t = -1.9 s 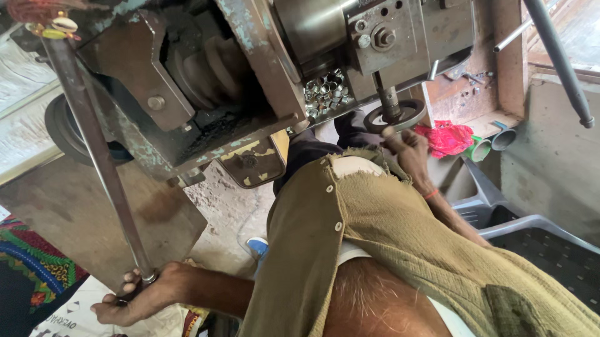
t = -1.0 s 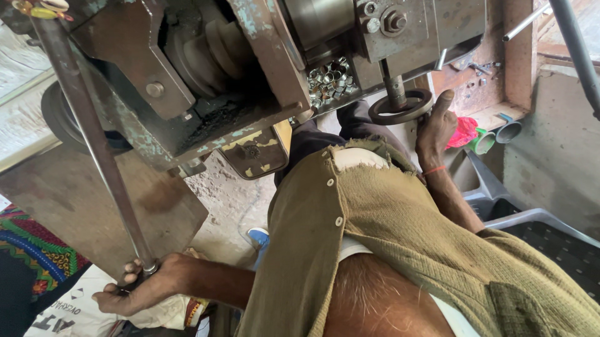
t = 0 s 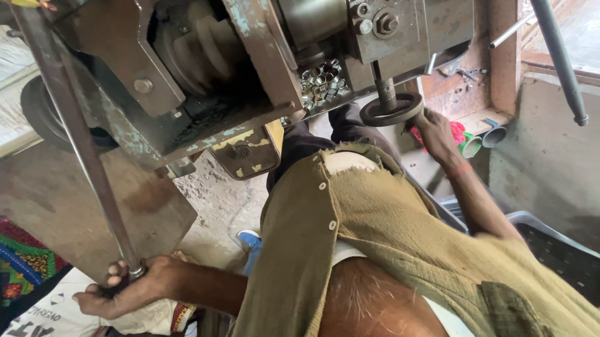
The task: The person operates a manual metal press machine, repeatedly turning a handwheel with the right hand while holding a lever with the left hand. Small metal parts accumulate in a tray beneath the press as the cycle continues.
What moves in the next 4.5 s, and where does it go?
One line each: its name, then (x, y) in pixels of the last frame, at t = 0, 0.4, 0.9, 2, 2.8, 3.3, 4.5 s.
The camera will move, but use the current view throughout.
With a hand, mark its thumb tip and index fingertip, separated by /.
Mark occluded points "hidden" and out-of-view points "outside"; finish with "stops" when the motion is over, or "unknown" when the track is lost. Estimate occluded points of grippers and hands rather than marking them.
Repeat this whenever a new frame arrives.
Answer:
long steel lever with dark handle: (90, 157) (105, 159) (96, 161) (104, 167) (98, 165) (103, 168) (99, 165)
left hand: (76, 299)/(99, 290) (119, 271)/(98, 284) (77, 298)/(95, 290) (81, 302)/(101, 291) (84, 305)/(97, 289) (75, 299)/(94, 290) (75, 299)/(99, 289)
right hand: (411, 117)/(401, 116) (395, 112)/(389, 101) (401, 113)/(399, 109) (374, 118)/(377, 117) (377, 119)/(374, 116) (369, 130)/(369, 115) (406, 119)/(398, 117)

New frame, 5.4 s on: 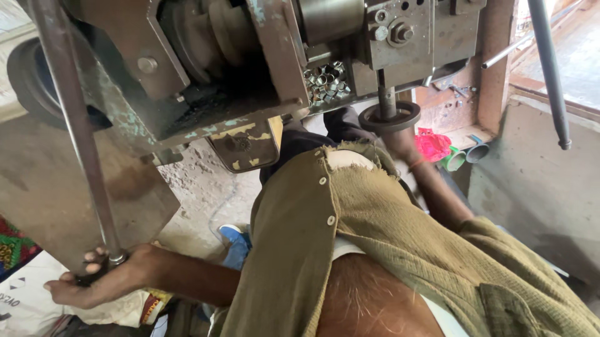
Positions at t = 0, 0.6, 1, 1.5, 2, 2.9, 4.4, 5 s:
left hand: (48, 289)/(73, 280) (52, 289)/(79, 280) (58, 287)/(78, 279) (60, 287)/(83, 276) (46, 290)/(71, 280) (57, 288)/(82, 278) (57, 287)/(80, 278) (63, 286)/(84, 275)
right hand: (381, 125)/(380, 122) (438, 97)/(403, 107) (376, 120)/(370, 119) (372, 140)/(366, 118) (382, 129)/(376, 119) (447, 95)/(409, 107) (384, 125)/(386, 120) (445, 98)/(409, 107)

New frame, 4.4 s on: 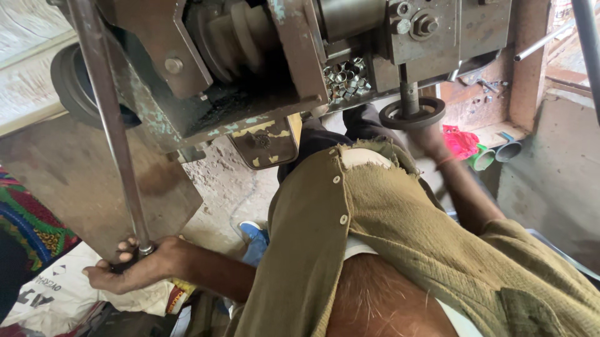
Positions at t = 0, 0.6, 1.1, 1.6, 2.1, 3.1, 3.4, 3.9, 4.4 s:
long steel lever with dark handle: (116, 140) (121, 139) (120, 139) (123, 137) (122, 138) (123, 138) (124, 140) (129, 138) (117, 136)
left hand: (86, 274)/(107, 267) (91, 273)/(110, 264) (91, 275)/(109, 265) (108, 275)/(116, 263) (88, 274)/(110, 266) (91, 275)/(112, 267) (88, 273)/(110, 266) (101, 274)/(113, 260) (82, 275)/(104, 266)
right hand: (402, 123)/(404, 118) (468, 95)/(429, 105) (384, 122)/(383, 122) (400, 120)/(390, 106) (424, 117)/(415, 112) (452, 106)/(425, 124) (400, 118)/(397, 119) (406, 117)/(398, 112) (407, 118)/(404, 113)

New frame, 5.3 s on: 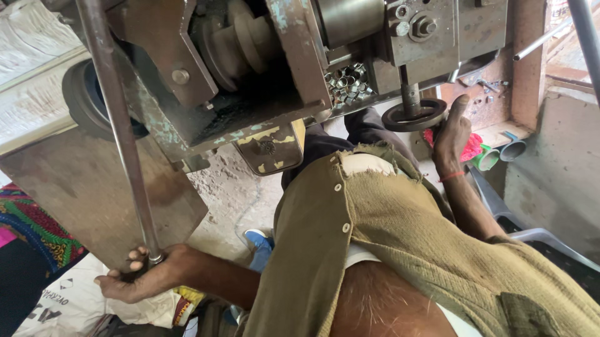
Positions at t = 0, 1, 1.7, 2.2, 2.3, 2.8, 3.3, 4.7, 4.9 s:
right hand: (468, 99)/(437, 128) (397, 125)/(400, 124) (459, 107)/(429, 111) (471, 99)/(433, 116) (439, 112)/(419, 126) (412, 136)/(405, 134) (383, 133)/(387, 131) (382, 131)/(382, 120) (430, 117)/(421, 114)

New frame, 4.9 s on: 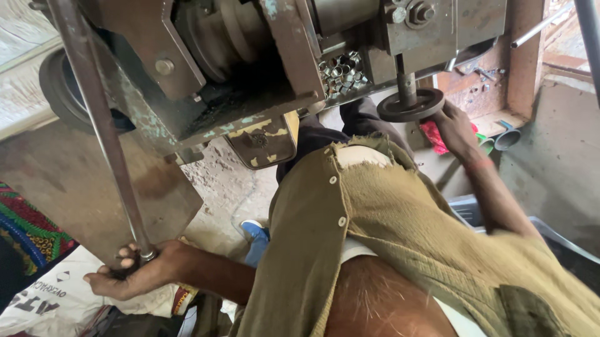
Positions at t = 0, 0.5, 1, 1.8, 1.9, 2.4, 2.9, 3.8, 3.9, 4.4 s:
right hand: (427, 109)/(418, 106) (391, 114)/(372, 110) (383, 125)/(386, 115) (435, 100)/(418, 110) (387, 115)/(387, 115) (384, 124)/(373, 115) (411, 121)/(405, 109) (464, 81)/(427, 99) (461, 85)/(427, 104) (423, 112)/(413, 109)

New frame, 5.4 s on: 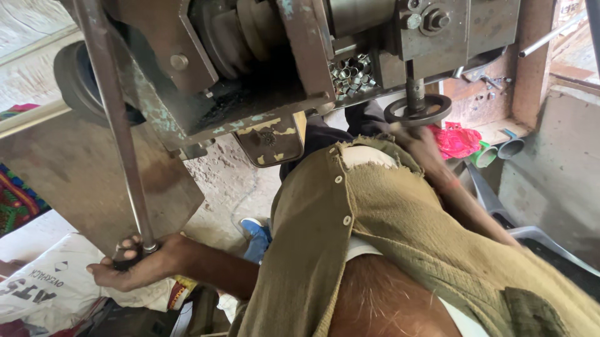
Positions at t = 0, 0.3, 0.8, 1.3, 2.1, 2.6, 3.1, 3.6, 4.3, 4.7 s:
right hand: (398, 122)/(396, 129) (478, 96)/(437, 103) (413, 113)/(403, 124) (397, 134)/(389, 127) (395, 122)/(399, 122) (472, 89)/(431, 102) (394, 119)/(392, 118) (394, 129)/(387, 129) (412, 115)/(408, 109) (474, 93)/(433, 103)

